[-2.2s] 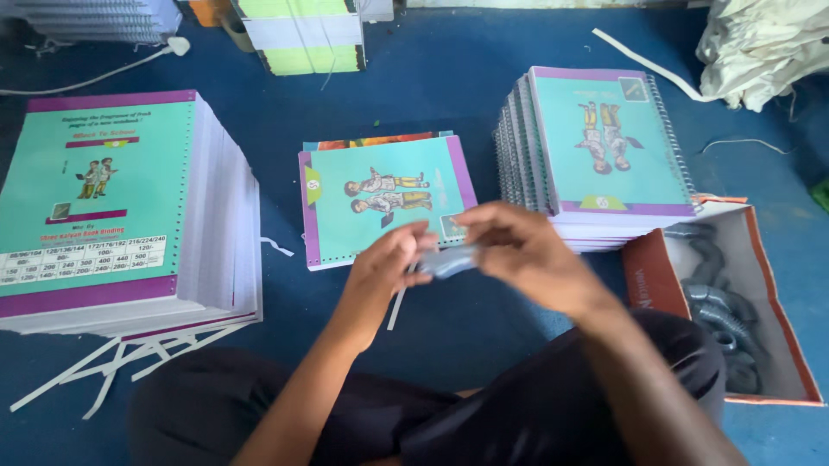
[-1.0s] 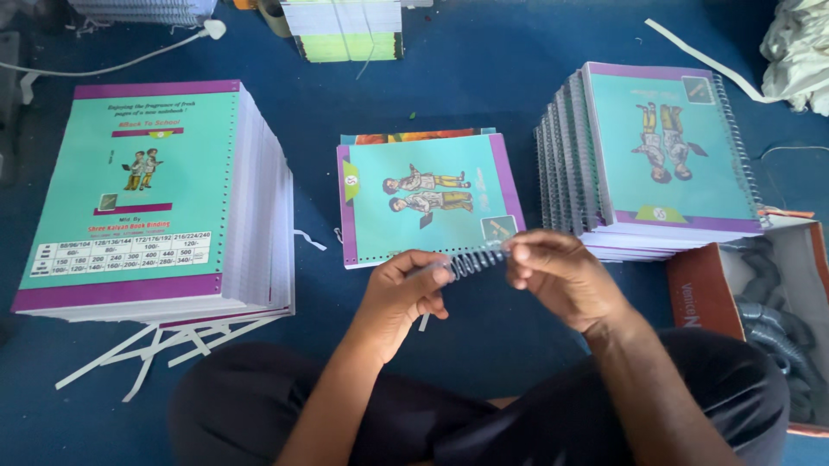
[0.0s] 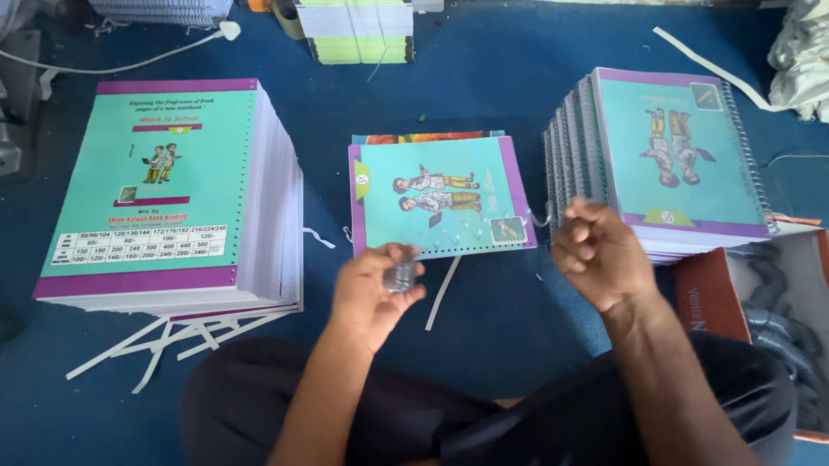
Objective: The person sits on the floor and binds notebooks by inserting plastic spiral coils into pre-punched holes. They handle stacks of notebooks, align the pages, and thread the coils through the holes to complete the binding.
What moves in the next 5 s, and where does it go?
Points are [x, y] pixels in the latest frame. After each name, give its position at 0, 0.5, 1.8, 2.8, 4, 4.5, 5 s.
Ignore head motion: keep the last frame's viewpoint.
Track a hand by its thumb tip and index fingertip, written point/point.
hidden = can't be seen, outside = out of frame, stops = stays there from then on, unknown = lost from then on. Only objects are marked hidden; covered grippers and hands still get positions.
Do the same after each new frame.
clear plastic spiral coil: [447, 239] [487, 210] [449, 249] [483, 261] [507, 209] [526, 191] [538, 207]
left hand: [389, 256]/[393, 261] [321, 236]/[326, 245] [431, 255]/[441, 258] [462, 283]/[467, 263] [361, 237]/[371, 250] [291, 233]/[301, 245] [272, 243]/[282, 243]
right hand: [582, 201]/[578, 215] [715, 165]/[713, 181] [529, 223]/[521, 231] [532, 233]/[523, 231] [655, 180]/[637, 182] [792, 159]/[774, 163] outside/[825, 191]

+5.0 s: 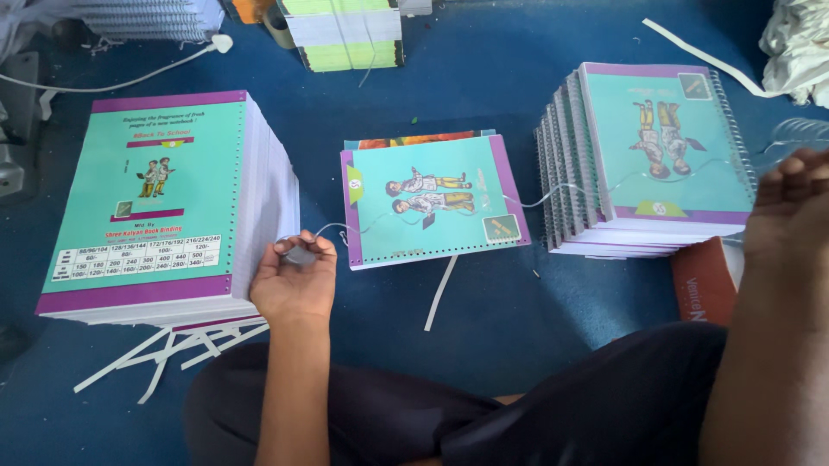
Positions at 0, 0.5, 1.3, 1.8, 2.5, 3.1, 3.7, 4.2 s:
clear plastic spiral coil: [531, 203] [510, 188] [456, 219] [463, 224] [496, 216] [493, 244] [488, 229] [526, 171]
left hand: [271, 247]/[281, 246] [330, 235]/[337, 237] [410, 247]/[425, 248] [434, 257]/[449, 261] [462, 271]/[467, 273] [450, 274]/[456, 273] [411, 257]/[415, 260] [309, 239]/[315, 246]
right hand: outside/[818, 178] [708, 138]/[679, 149] [499, 242]/[493, 239] [468, 266]/[460, 246] [483, 256]/[490, 245] [529, 224]/[520, 222] [561, 205]/[548, 205] [806, 112]/[781, 137]

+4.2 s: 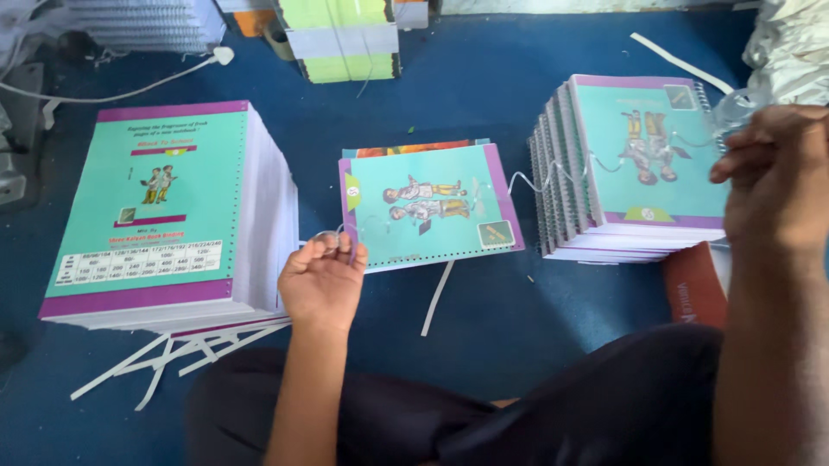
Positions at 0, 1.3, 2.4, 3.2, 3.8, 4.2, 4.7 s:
clear plastic spiral coil: [521, 179] [614, 200] [482, 229] [457, 252] [391, 291] [361, 302] [336, 288]
left hand: [309, 243]/[315, 251] [287, 226]/[290, 225] [415, 240]/[431, 244] [431, 279]/[434, 257] [367, 310]/[381, 266] [366, 306]/[382, 281] [336, 302]/[339, 279]
right hand: [788, 124]/[766, 147] outside [534, 223]/[523, 229] [452, 287]/[448, 269] [407, 301]/[400, 272] [378, 305]/[368, 280] [362, 295]/[357, 285]

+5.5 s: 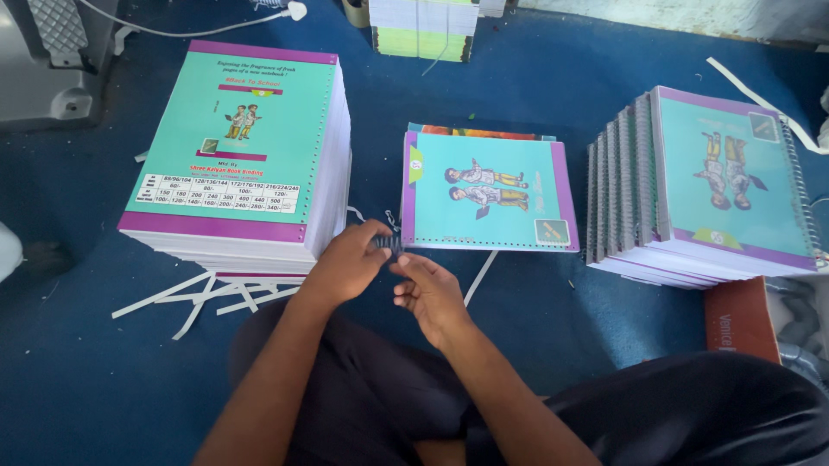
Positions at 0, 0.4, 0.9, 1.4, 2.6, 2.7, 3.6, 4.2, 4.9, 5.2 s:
clear plastic spiral coil: [386, 242] [385, 240] [387, 241] [390, 242] [398, 245] [399, 244] [390, 258] stops
left hand: [388, 253]/[387, 235] [388, 248]/[387, 232] [391, 250]/[389, 235] [397, 255]/[394, 240] [396, 238]/[390, 242] [396, 238]/[390, 243] [408, 232]/[412, 249] stops
right hand: [405, 260]/[399, 258] [454, 247]/[441, 250] [481, 242]/[474, 245] [486, 240]/[478, 243] [444, 258]/[433, 261] [424, 260]/[414, 264] [416, 248]/[403, 259] [418, 246]/[403, 261] [421, 245]/[404, 261] [413, 247]/[402, 263]

